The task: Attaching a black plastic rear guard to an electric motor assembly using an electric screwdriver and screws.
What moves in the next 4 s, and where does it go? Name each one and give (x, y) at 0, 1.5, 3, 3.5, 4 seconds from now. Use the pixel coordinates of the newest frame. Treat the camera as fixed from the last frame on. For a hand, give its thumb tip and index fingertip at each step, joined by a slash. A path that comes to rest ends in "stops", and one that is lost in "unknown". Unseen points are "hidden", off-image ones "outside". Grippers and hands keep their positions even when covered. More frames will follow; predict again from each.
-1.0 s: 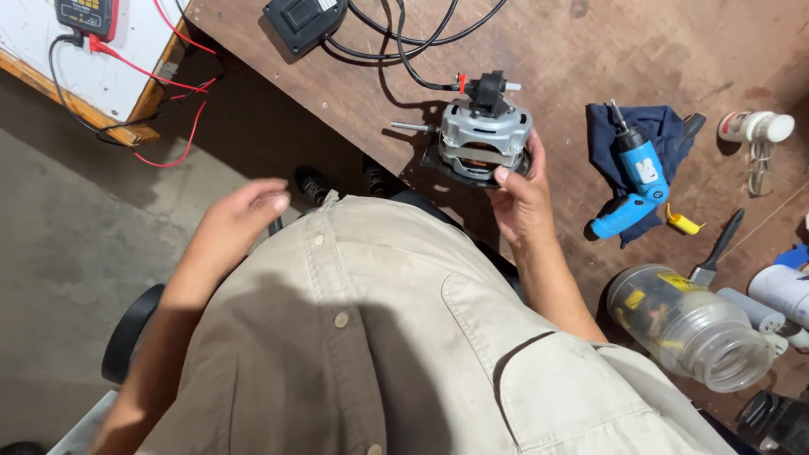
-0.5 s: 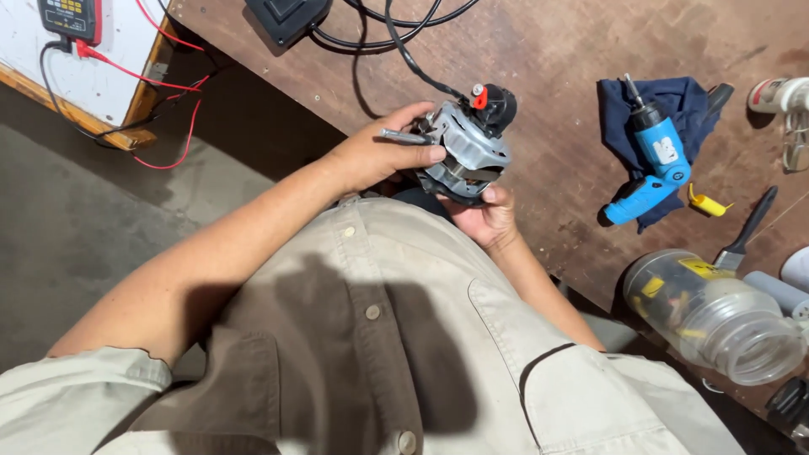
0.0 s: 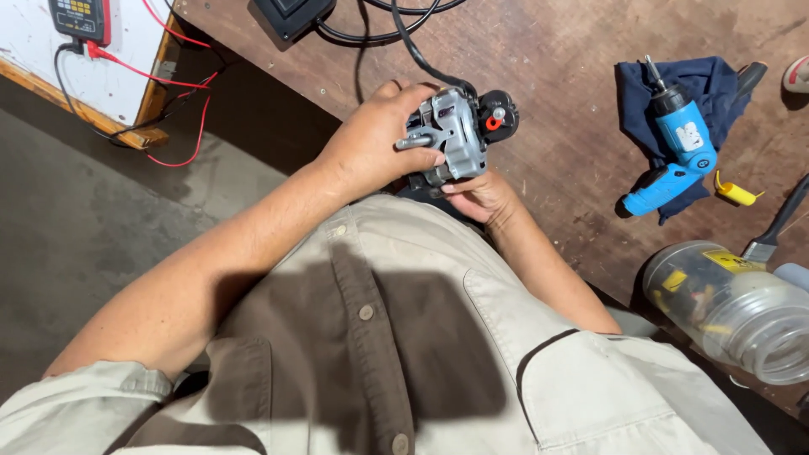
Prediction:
silver and black electric motor assembly: (451, 136) (446, 76) (458, 105) (451, 107) (448, 106)
left hand: (440, 163)/(443, 94) (443, 91)/(436, 69) (456, 71)/(499, 16) unknown
right hand: (441, 192)/(429, 149) (430, 132)/(437, 119) (445, 142)/(490, 111) (442, 156)/(486, 130) (434, 155)/(485, 128)

